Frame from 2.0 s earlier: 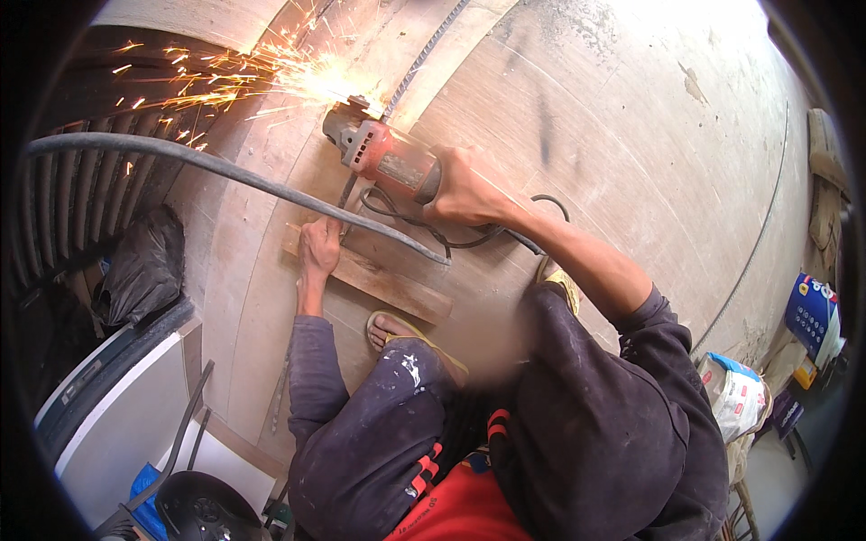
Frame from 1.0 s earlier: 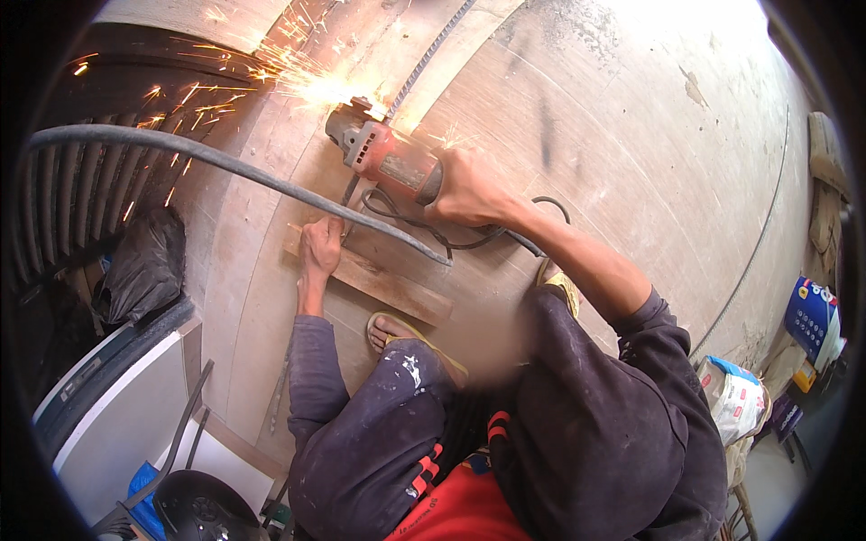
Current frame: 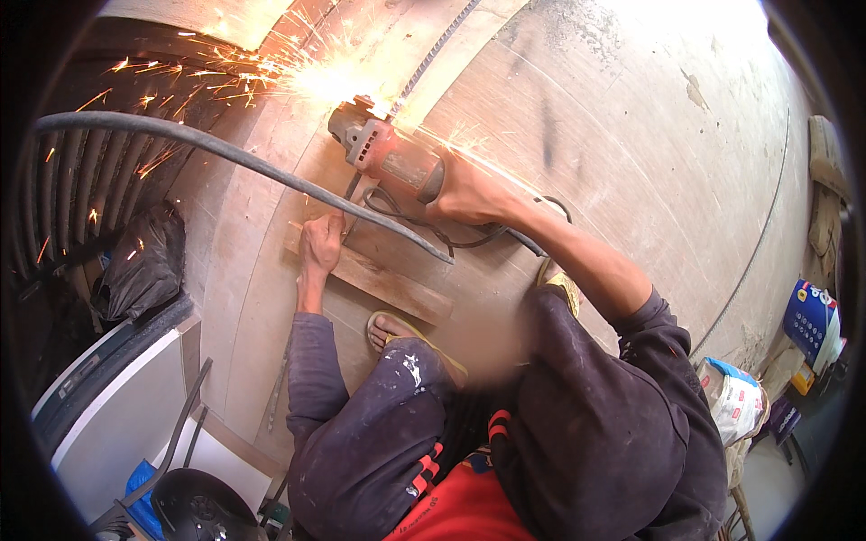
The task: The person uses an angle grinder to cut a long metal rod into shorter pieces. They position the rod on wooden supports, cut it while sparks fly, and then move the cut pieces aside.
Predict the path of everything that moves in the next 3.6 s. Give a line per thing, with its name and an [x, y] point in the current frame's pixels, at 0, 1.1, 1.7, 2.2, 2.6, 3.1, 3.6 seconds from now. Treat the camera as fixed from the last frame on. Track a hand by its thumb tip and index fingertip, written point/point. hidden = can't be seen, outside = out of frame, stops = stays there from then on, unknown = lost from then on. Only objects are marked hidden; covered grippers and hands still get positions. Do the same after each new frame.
red angle grinder: [386, 153] [370, 170] [355, 177] [321, 169] [404, 133] [418, 129] [150, 256]
long ribbed metal rod: [349, 192] [339, 206] [333, 219] stops
left hand: [337, 210]/[340, 227] [340, 212]/[338, 227] [389, 254]/[379, 199] [434, 241]/[398, 214] [464, 232]/[408, 201] [467, 282]/[438, 205] [242, 315]/[213, 293]
right hand: [428, 203]/[442, 176] [432, 215]/[436, 183] [411, 239]/[407, 188] [359, 248]/[372, 176] [439, 131]/[395, 149] [486, 140]/[406, 139] [413, 239]/[412, 225]

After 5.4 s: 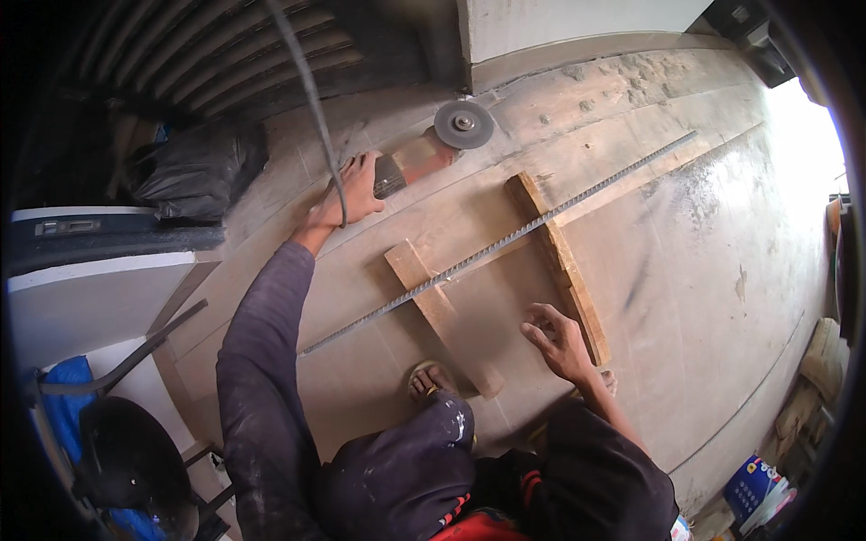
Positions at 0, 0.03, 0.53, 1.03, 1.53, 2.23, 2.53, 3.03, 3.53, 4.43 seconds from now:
red angle grinder: [425, 153] [425, 153] [418, 164] [415, 167] [415, 167] [415, 168] [413, 167] [417, 167] [411, 168] [410, 174]
black power cord: [342, 210] [342, 210] [342, 210] [329, 256] [340, 243] [338, 252] [289, 277] [171, 317] [211, 319] [377, 321]
left hand: [380, 201]/[377, 155] [380, 203]/[378, 156] [388, 218]/[382, 177] [340, 211]/[341, 185] [389, 222]/[375, 218] [373, 235]/[363, 227] [331, 255]/[325, 247] [223, 298]/[225, 293] [244, 296]/[249, 295] [396, 278]/[391, 271]
right hand: [524, 328]/[531, 312] [523, 328]/[530, 312] [534, 328]/[539, 310] [552, 325]/[552, 296] [451, 255]/[443, 212] [389, 219]/[371, 196] [379, 209]/[365, 193] [386, 206]/[370, 191] [378, 205]/[368, 195] [383, 304]/[381, 282]

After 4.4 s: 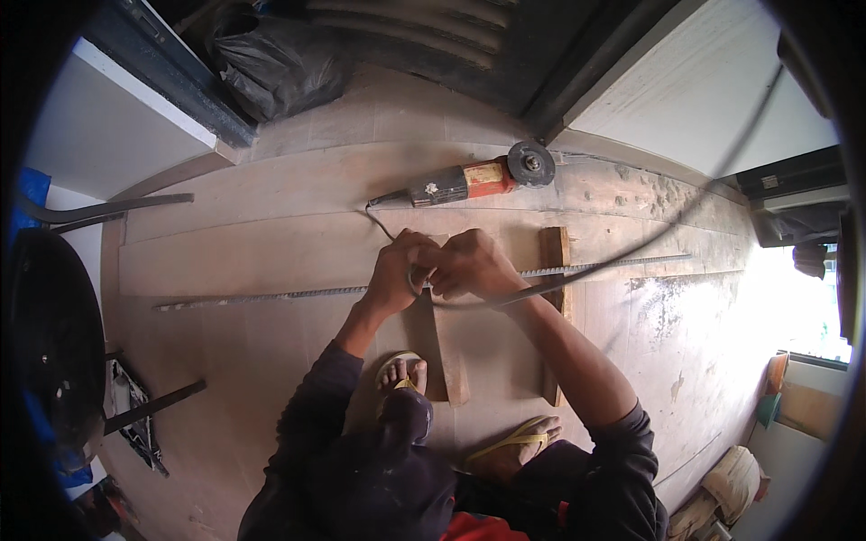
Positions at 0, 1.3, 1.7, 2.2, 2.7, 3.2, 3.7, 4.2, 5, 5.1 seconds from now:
long ribbed metal rod: [440, 284] [440, 284] [440, 284] [440, 284] [440, 284] [440, 284] [440, 284] [464, 268] [476, 289] [473, 291]
black power cord: [426, 291] [570, 252] [597, 267] [629, 281] [583, 244] [504, 175] [515, 207] stops
left hand: [434, 263]/[434, 254] [412, 246]/[386, 246] [467, 289]/[492, 259] [579, 318]/[583, 294] [478, 296]/[476, 295] [489, 394]/[489, 380] [461, 360]/[459, 353] [509, 281]/[499, 268] [510, 298]/[481, 298] [508, 299]/[478, 300]
right hand: [425, 279]/[427, 259] [717, 216]/[705, 218] [736, 216]/[730, 202] [712, 219]/[720, 219] [651, 142]/[649, 138] [396, 150]/[422, 157] [561, 359]/[562, 331] [587, 366]/[593, 352] [620, 262]/[627, 250] [613, 259]/[623, 246]

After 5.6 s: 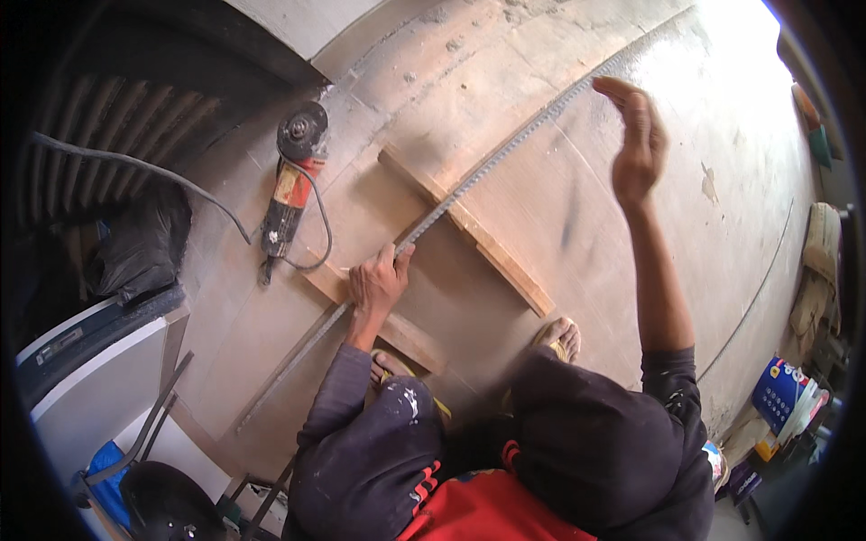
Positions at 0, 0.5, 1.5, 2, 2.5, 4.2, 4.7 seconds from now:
long ribbed metal rod: [418, 233] [425, 232] [400, 226] [423, 214] [415, 240] [414, 219] [401, 198]
left hand: [409, 251]/[390, 264] [414, 256]/[394, 270] [417, 243]/[400, 260] [422, 269]/[402, 287] [427, 256]/[408, 273] [432, 262]/[412, 280] [429, 267]/[408, 285]
right hand: [632, 102]/[602, 76] [592, 54]/[577, 60] [576, 60]/[581, 67] [560, 56]/[609, 78] [562, 82]/[576, 87] [628, 101]/[632, 106] [588, 62]/[585, 58]

